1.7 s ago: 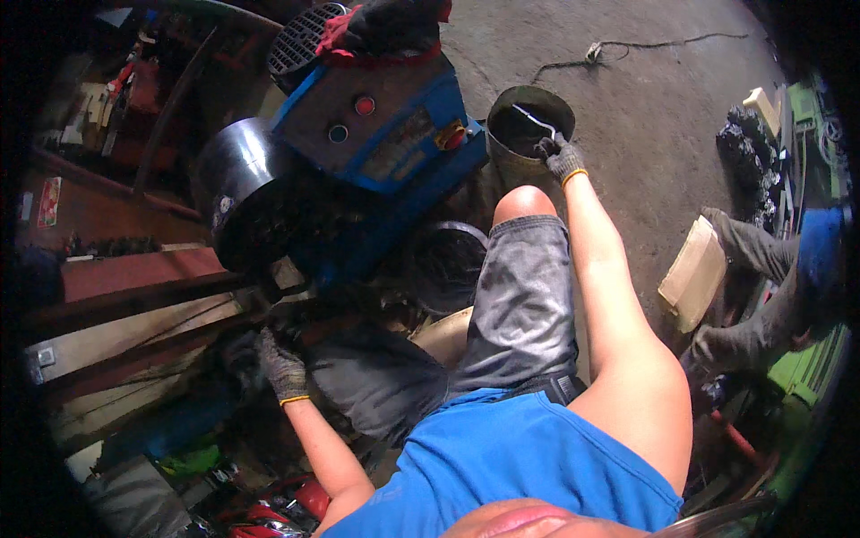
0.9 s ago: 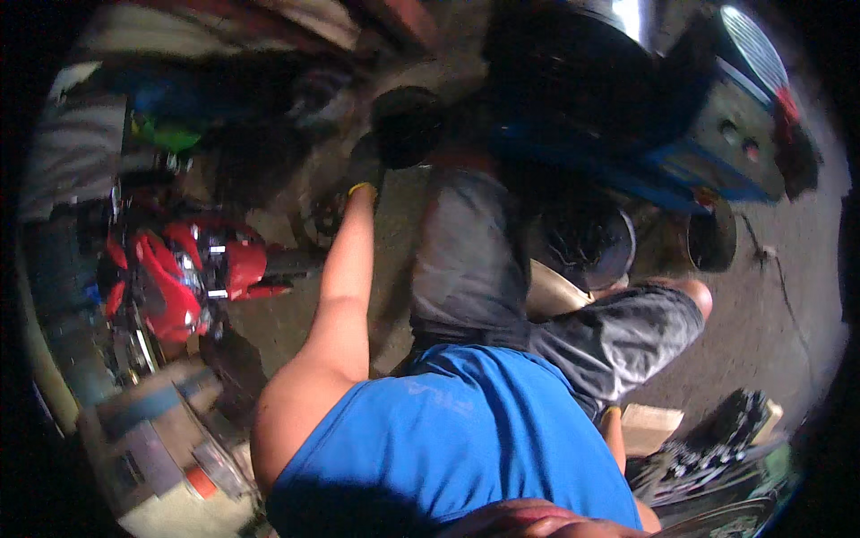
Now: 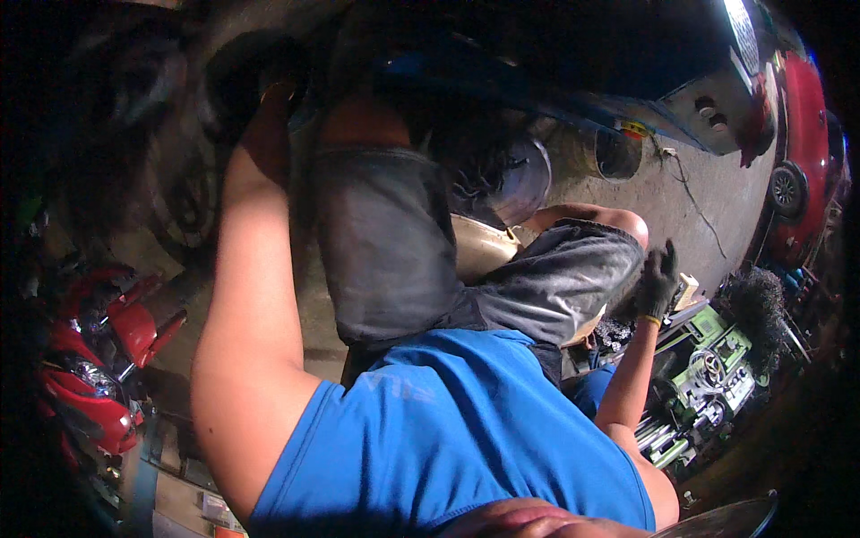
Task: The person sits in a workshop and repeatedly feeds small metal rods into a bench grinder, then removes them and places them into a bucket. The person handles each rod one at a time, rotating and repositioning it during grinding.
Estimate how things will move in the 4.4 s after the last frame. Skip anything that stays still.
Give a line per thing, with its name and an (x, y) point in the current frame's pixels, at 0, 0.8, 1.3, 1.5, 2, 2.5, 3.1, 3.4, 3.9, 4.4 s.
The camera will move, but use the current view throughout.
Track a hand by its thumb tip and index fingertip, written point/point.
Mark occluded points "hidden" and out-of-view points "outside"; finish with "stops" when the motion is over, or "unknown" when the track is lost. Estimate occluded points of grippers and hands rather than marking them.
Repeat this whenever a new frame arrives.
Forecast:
short metal sleeve: hidden (170, 175) (369, 121) (424, 146) hidden hidden hidden (554, 253) (550, 285) (556, 296)
bent ribbed metal rod: hidden hidden hidden hidden hidden hidden (642, 273) (620, 231) (638, 252) (641, 283)
left hand: (271, 106)/(263, 103) (139, 148)/(152, 126) (337, 101)/(364, 83) (402, 125)/(424, 100) (407, 157)/(410, 136) (457, 149)/(474, 132) (544, 279)/(557, 231) (554, 283)/(567, 240) (537, 307)/(551, 272) (548, 320)/(546, 287)
right hand: (652, 256)/(663, 246) (464, 154)/(469, 141) (491, 167)/(490, 144) (502, 168)/(501, 144) (482, 133)/(486, 115) (603, 260)/(617, 212) (644, 282)/(657, 262) (641, 225)/(637, 204) (658, 252)/(650, 217) (672, 280)/(674, 246)

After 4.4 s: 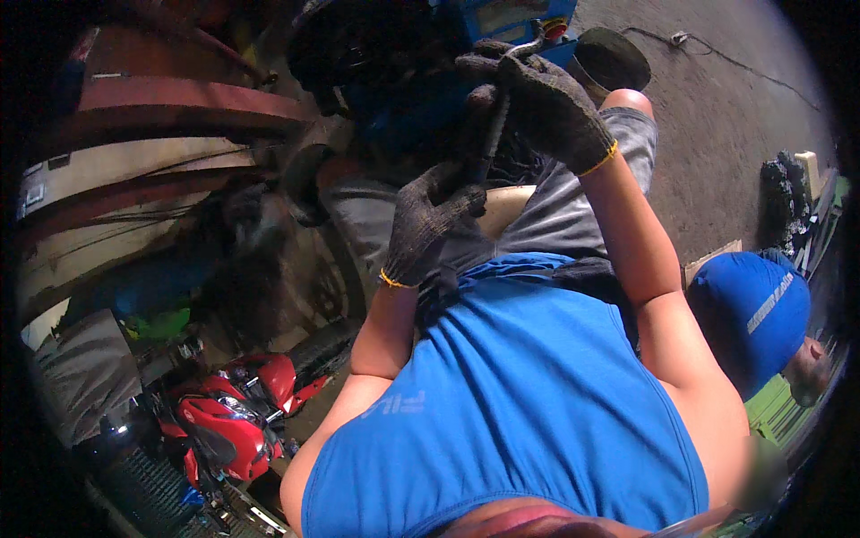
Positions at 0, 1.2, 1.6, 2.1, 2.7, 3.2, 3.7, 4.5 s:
short metal sleeve: (480, 172) (475, 177) (473, 173) (473, 169) (436, 148) hidden hidden hidden
bent ribbed metal rod: (504, 98) (486, 102) (482, 104) (481, 104) (432, 86) (430, 69) (394, 75) (380, 69)
left hand: (480, 193)/(474, 173) (470, 195)/(469, 168) (466, 192)/(463, 162) (467, 189)/(464, 161) (447, 168)/(431, 144) (452, 176)/(435, 148) (428, 151)/(425, 142) (405, 117)/(400, 103)
right hand: (521, 68)/(487, 52) (497, 71)/(464, 52) (493, 78)/(465, 55) (487, 79)/(453, 56) (440, 153)/(438, 139) (434, 144)/(435, 136) (427, 124)/(426, 111) (510, 122)/(512, 100)

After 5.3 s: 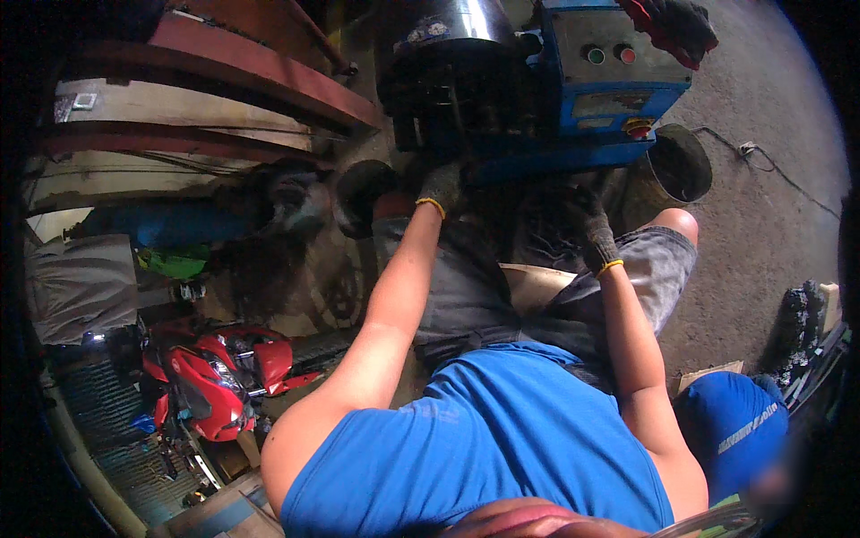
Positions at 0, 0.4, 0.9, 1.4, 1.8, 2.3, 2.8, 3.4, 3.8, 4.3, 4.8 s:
bent ribbed metal rod: (457, 112) (449, 93) hidden hidden hidden hidden hidden hidden hidden hidden hidden
left hand: (467, 178)/(471, 157) (468, 122)/(464, 109) (465, 99)/(459, 81) (461, 96)/(460, 75) (463, 96)/(460, 76) (467, 87)/(460, 71) (468, 96)/(465, 75) (466, 100)/(464, 78) (466, 90)/(461, 69) (465, 97)/(461, 75) (468, 97)/(465, 75)
right hand: (567, 205)/(574, 185) (563, 207)/(568, 189) (564, 207)/(568, 188) (576, 194)/(585, 172) (600, 130)/(619, 98) (595, 100)/(600, 54) (593, 105)/(600, 59) (591, 111)/(597, 65) (591, 105)/(596, 59) stops

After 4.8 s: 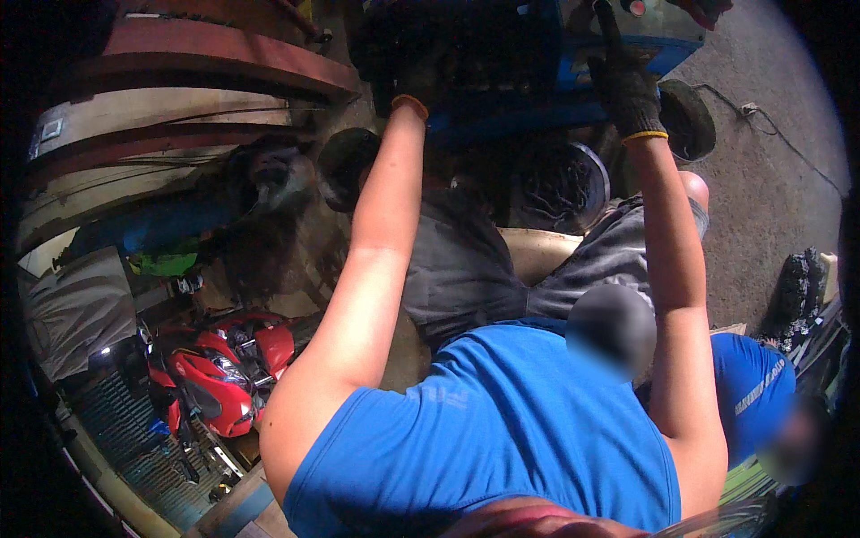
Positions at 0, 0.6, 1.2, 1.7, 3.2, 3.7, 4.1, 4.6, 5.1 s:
right hand: (591, 56)/(598, 11) (592, 53)/(590, 28) (589, 57)/(597, 15) (587, 56)/(596, 17) (589, 55)/(595, 41) (587, 57)/(595, 10) (589, 57)/(597, 10) (589, 56)/(599, 11) (591, 57)/(594, 28)

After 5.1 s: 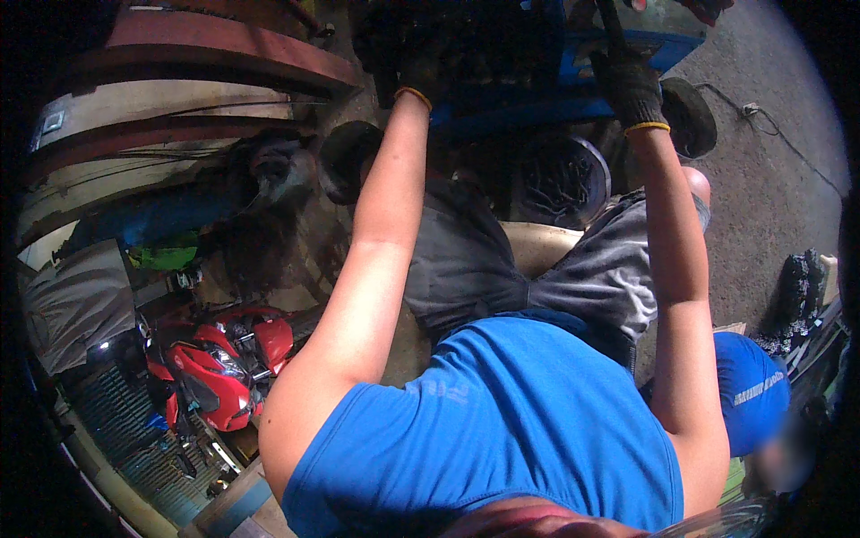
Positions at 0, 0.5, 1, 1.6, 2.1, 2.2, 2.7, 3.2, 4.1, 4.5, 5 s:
left hand: (458, 51)/(454, 23) (460, 46)/(458, 22) (456, 55)/(458, 28) (454, 79)/(443, 55) (489, 135)/(487, 114) (498, 135)/(495, 112) (488, 138)/(493, 119) (476, 126)/(474, 103) (469, 55)/(458, 28) (469, 57)/(460, 32) (468, 54)/(452, 27)
right hand: (598, 53)/(601, 25) (597, 52)/(603, 9) (593, 51)/(600, 6) (596, 52)/(602, 9) (600, 51)/(598, 28) (606, 53)/(603, 37) (603, 58)/(595, 50) (601, 58)/(594, 36) (624, 45)/(635, 9) stops

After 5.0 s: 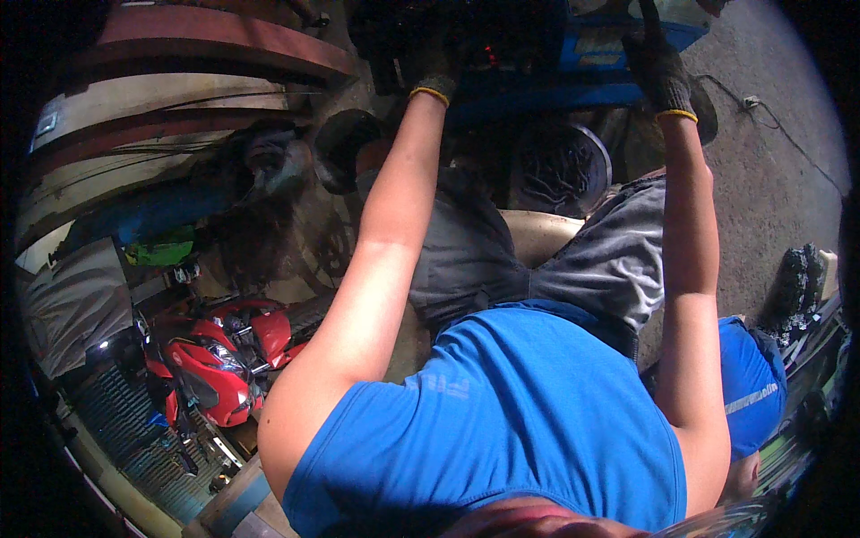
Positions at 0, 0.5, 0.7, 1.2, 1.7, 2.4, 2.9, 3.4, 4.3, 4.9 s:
short metal sleeve: hidden hidden hidden hidden hidden (523, 190) (531, 190) (529, 189) (525, 177) (510, 167)
bent ribbed metal rod: hidden hidden hidden hidden (469, 87) (553, 142) (561, 139) (564, 135) (564, 127) (574, 132)
left hand: (467, 40)/(451, 14) (455, 34)/(452, 22) (457, 41)/(456, 31) (463, 70)/(457, 53) (486, 163)/(484, 136) (528, 205)/(529, 192) (528, 207)/(532, 203) (526, 210)/(529, 204) (521, 199)/(523, 187) (502, 188)/(503, 158)
right hand: (628, 34)/outside (627, 36)/outside (628, 35)/outside (629, 33)/outside (614, 46)/(633, 12) (571, 116)/(562, 102) (583, 110)/(568, 99) (591, 105)/(577, 98) (606, 93)/(599, 79) (601, 112)/(599, 95)

